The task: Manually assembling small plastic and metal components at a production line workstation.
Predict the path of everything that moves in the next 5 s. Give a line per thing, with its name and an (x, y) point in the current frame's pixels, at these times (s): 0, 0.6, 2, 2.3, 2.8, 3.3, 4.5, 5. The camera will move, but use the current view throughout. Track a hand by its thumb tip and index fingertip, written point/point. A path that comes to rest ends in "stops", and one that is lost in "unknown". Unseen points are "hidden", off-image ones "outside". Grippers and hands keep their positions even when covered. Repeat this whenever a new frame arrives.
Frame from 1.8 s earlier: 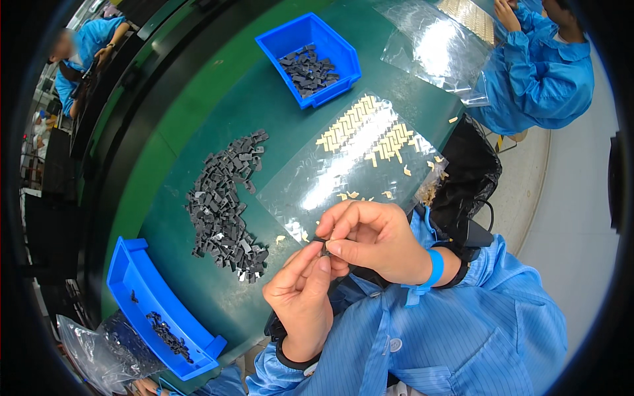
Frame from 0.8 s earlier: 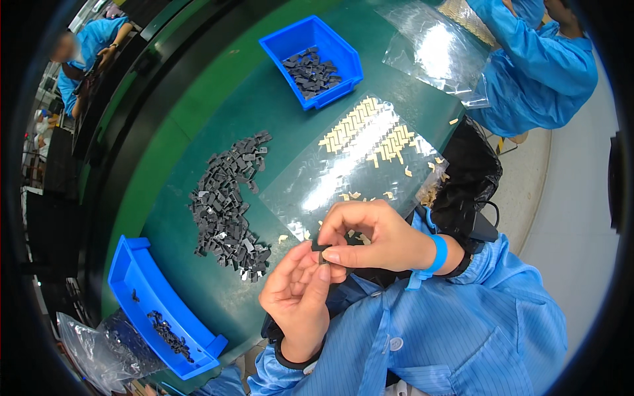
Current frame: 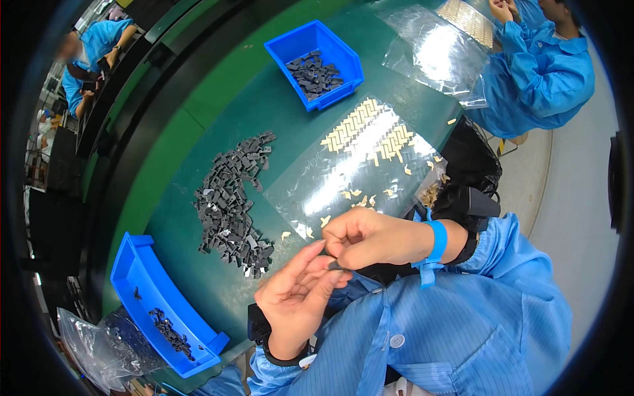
small black plastic piece: (335, 265) (322, 251) hidden hidden hidden hidden hidden hidden
yellow-backed black adhesive strip: hidden hidden hidden hidden (382, 127) (330, 240) (316, 246) (322, 245)
left hand: (333, 273)/(320, 242) (307, 257)/(314, 242) (364, 182)/(352, 143) (360, 172)/(354, 140) (358, 173)/(351, 142) (343, 259)/(343, 238) (313, 254)/(322, 248) (315, 253)/(316, 243)
right hand: (335, 267)/(342, 267) (321, 240)/(326, 260) (380, 175)/(373, 158) (379, 170)/(373, 156) (392, 134)/(391, 126) (358, 260)/(347, 240) (341, 219)/(338, 213) (334, 245)/(333, 238)

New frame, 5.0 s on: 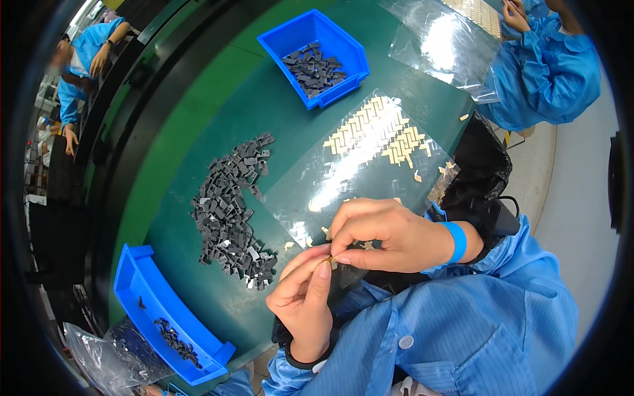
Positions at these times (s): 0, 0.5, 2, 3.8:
yellow-backed black adhesive strip: (330, 258) (328, 254) (324, 228) (320, 251)
left hand: (322, 266)/(323, 255) (323, 268)/(329, 257) (277, 265)/(265, 251) (320, 273)/(310, 253)
right hand: (343, 259)/(342, 251) (340, 264)/(337, 257) (343, 231)/(345, 226) (338, 262)/(336, 256)

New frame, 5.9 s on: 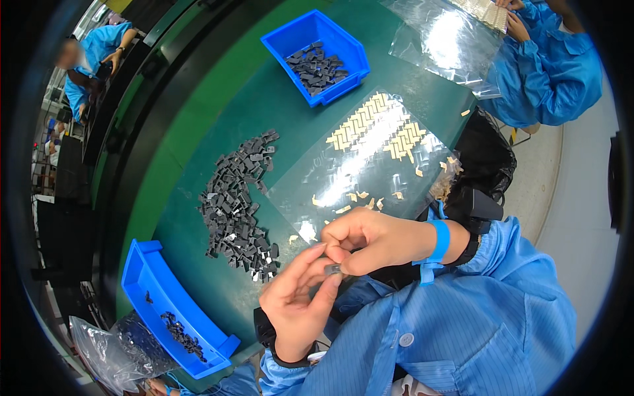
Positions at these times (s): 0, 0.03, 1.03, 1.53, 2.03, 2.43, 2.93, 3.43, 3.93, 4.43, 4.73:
small black plastic piece: (332, 269) (333, 268) (167, 330) hidden hidden hidden hidden hidden hidden hidden hidden
yellow-backed black adhesive strip: hidden hidden hidden hidden hidden hidden (399, 164) (346, 259) (341, 265) (339, 266) (322, 250)
left hand: (338, 276)/(321, 244) (339, 275)/(322, 243) (173, 337)/(172, 327) (237, 264)/(214, 244) (384, 167)/(384, 127) (385, 165)/(383, 128) (396, 198)/(390, 172) (348, 272)/(363, 263) (343, 272)/(349, 264) (332, 275)/(338, 267) (315, 262)/(330, 253)
right hand: (340, 272)/(346, 269) (341, 272)/(347, 268) (399, 178)/(407, 170) (415, 159)/(412, 148) (401, 168)/(392, 149) (395, 154)/(395, 145) (413, 170)/(419, 166) (374, 271)/(371, 257) (356, 270)/(357, 262) (357, 239)/(353, 237) (345, 248)/(337, 239)

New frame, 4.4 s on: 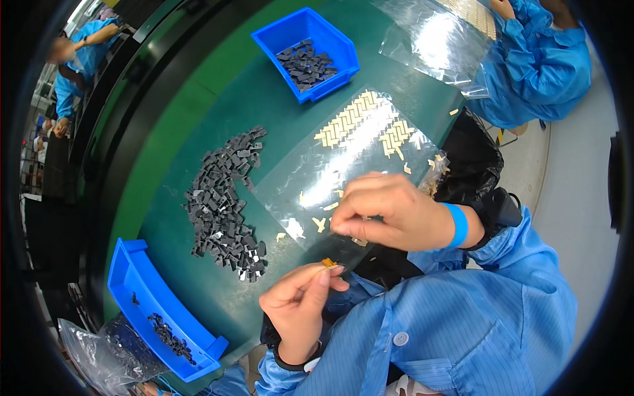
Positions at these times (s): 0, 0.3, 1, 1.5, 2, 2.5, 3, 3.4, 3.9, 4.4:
small black plastic piece: hidden hidden hidden hidden hidden hidden (245, 238) (292, 267) (309, 261) (310, 259)
yellow-backed black adhesive strip: (329, 263) (311, 247) (316, 253) (291, 264) (321, 271) (322, 256) (312, 227) (305, 245) (312, 250) (309, 248)
left hand: (323, 273)/(328, 264) (305, 259)/(319, 250) (316, 263)/(315, 254) (292, 274)/(295, 262) (306, 285)/(321, 284) (308, 266)/(289, 256) (249, 240)/(239, 234) (280, 274)/(287, 248) (313, 272)/(300, 250) (319, 270)/(302, 247)
right hand: (347, 235)/(343, 233) (335, 245)/(327, 235) (330, 260)/(325, 252) (345, 227)/(341, 226) (328, 257)/(329, 254) (326, 247)/(329, 241) (330, 228)/(332, 222) (323, 261)/(321, 254) (330, 260)/(330, 255) (324, 259)/(327, 254)

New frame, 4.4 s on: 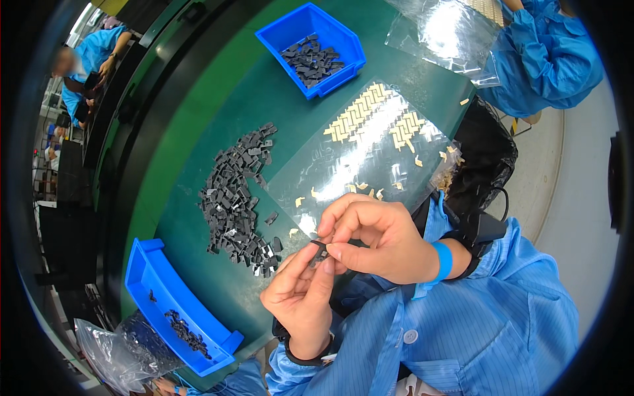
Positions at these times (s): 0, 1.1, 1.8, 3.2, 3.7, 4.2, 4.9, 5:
small black plastic piece: (320, 254) (323, 251) (324, 265) (317, 302) hidden hidden hidden hidden
left hand: (328, 265)/(312, 242) (317, 265)/(312, 245) (325, 275)/(308, 255) (293, 308)/(294, 294) (166, 318)/(145, 312) (392, 162)/(386, 122) (394, 164)/(382, 124) (389, 162)/(378, 125)
right hand: (333, 255)/(335, 249) (331, 258)/(338, 251) (338, 269)/(336, 254) (359, 270)/(379, 237) (406, 144)/(407, 133) (404, 159)/(400, 140) (409, 120)/(410, 112) (411, 132)/(412, 122)

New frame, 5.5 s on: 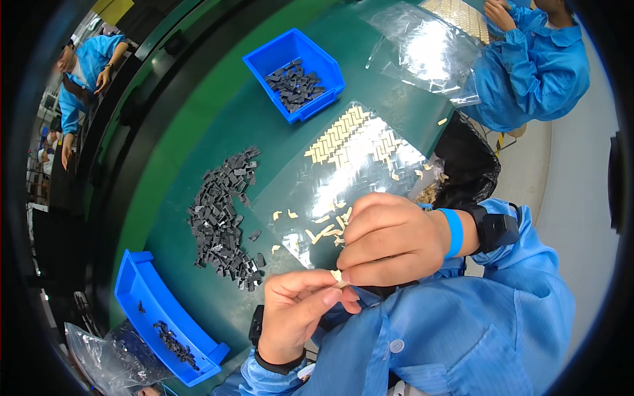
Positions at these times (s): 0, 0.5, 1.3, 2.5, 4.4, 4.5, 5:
small black plastic piece: hidden hidden hidden hidden (321, 285) (312, 276) (309, 269)
yellow-backed black adhesive strip: (339, 278) (329, 270) (310, 264) (312, 252) (322, 280) (324, 252) (310, 260)
left hand: (336, 293)/(346, 281) (330, 277)/(331, 271) (307, 267)/(310, 259) (301, 281)/(299, 276) (321, 291)/(316, 256) (314, 289)/(304, 265) (315, 284)/(302, 259)
right hand: (362, 283)/(353, 275) (338, 276)/(343, 267) (325, 264)/(322, 258) (321, 250)/(319, 244) (332, 281)/(324, 261) (332, 266)/(329, 251) (323, 270)/(324, 267)

